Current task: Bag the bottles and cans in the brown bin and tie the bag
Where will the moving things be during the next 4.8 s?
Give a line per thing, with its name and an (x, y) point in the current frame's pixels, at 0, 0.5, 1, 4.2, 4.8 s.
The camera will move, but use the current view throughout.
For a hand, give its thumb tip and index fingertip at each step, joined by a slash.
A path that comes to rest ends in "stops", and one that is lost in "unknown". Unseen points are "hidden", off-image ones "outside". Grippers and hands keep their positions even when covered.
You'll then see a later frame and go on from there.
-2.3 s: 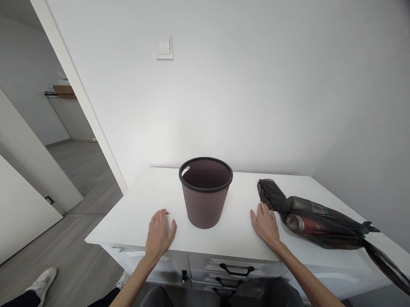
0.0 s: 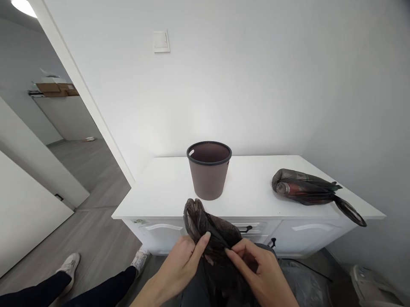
black bin liner bag: (213, 252) (233, 242) (243, 243) (217, 160) (216, 164)
left hand: (210, 237)/(210, 264) (205, 249)/(202, 286) (232, 248)/(233, 226) (172, 142)/(180, 135) (205, 154)/(197, 144)
right hand: (226, 252)/(230, 264) (289, 229)/(284, 243) (269, 228)/(268, 241) unknown

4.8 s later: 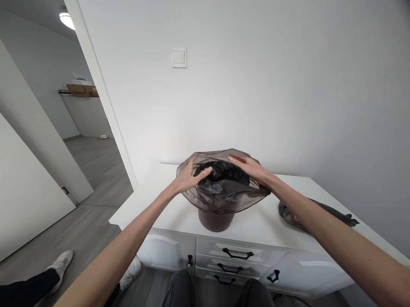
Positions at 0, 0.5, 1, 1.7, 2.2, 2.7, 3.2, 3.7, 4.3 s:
brown plastic bin: (217, 203) (217, 203) (217, 203) (244, 175) (275, 178) (292, 180) stops
black bin liner bag: (222, 181) (223, 188) (221, 192) (245, 169) (273, 171) (295, 173) stops
left hand: (212, 170)/(204, 158) (206, 189)/(192, 170) (194, 217)/(187, 190) (180, 208)/(178, 201) (180, 208)/(178, 202) (180, 209)/(179, 201) stops
right hand: (230, 158)/(227, 157) (245, 180)/(239, 171) (253, 200)/(253, 178) (257, 172)/(260, 173) unknown

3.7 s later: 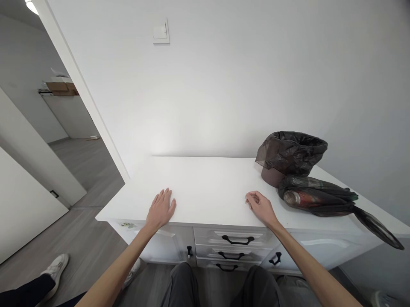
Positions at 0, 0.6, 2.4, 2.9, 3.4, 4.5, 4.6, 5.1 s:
translucent black trash bag: (318, 197) (318, 197) hidden (225, 186) (216, 187) (216, 191) (215, 189) (220, 194)
yellow-orange soda can: (299, 199) (299, 199) hidden (204, 177) hidden hidden hidden hidden
left hand: (174, 201)/(172, 192) (174, 201)/(173, 192) (174, 201)/(172, 192) (173, 201)/(172, 192) (173, 201)/(173, 193) (213, 209)/(214, 202) (208, 206)/(212, 201) (215, 212)/(212, 208)

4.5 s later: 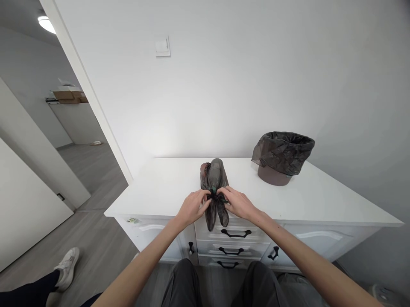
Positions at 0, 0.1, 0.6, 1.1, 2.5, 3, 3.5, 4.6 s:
left hand: (211, 202)/(212, 196) (207, 199)/(210, 195) (213, 205)/(211, 202) (216, 210)/(213, 208) (206, 211)/(204, 203) (194, 200)/(194, 198) (212, 215)/(215, 204) (197, 197)/(196, 189)
right hand: (227, 203)/(218, 197) (226, 202)/(218, 196) (231, 204)/(229, 204) (234, 207)/(230, 202) (222, 200)/(218, 200) (240, 174)/(243, 180) (226, 177)/(228, 185) (230, 186)/(237, 192)

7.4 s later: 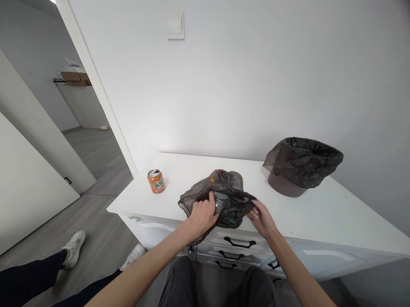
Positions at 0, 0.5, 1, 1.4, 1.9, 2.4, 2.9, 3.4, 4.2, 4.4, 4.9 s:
translucent black trash bag: (219, 199) (220, 203) (217, 206) (217, 205) (215, 206) (221, 199) (224, 202) (218, 208) (217, 207) (220, 203) (220, 199)
clear bottle with teal cap: (218, 205) (196, 204) (125, 192) (132, 182) (135, 179) stops
clear bottle with teal cap: hidden hidden hidden hidden hidden hidden hidden (149, 200) (153, 185) stops
left hand: (218, 212)/(211, 191) (185, 201)/(183, 192) (121, 167)/(114, 174) (132, 164)/(124, 169) unknown

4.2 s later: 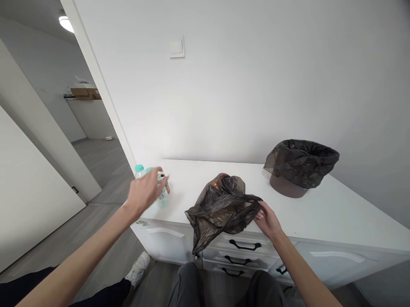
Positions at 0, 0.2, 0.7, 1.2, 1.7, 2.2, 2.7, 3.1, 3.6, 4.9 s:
translucent black trash bag: (222, 208) (224, 204) (224, 201) (227, 203) (225, 212) (225, 212) (221, 220) (222, 226) (220, 227) (241, 217)
yellow-orange soda can: hidden hidden hidden hidden (190, 177) (176, 188) stops
left hand: (168, 178)/(163, 172) (216, 229)/(216, 231) unknown
right hand: (258, 201)/(263, 210) (258, 201)/(264, 211) (258, 199)/(263, 208) (258, 197)/(264, 208) (259, 200)/(267, 210) (260, 201)/(265, 210) (251, 211)/(257, 217) (245, 192)/(246, 188) (235, 193)/(239, 191) (282, 219)/(286, 198)

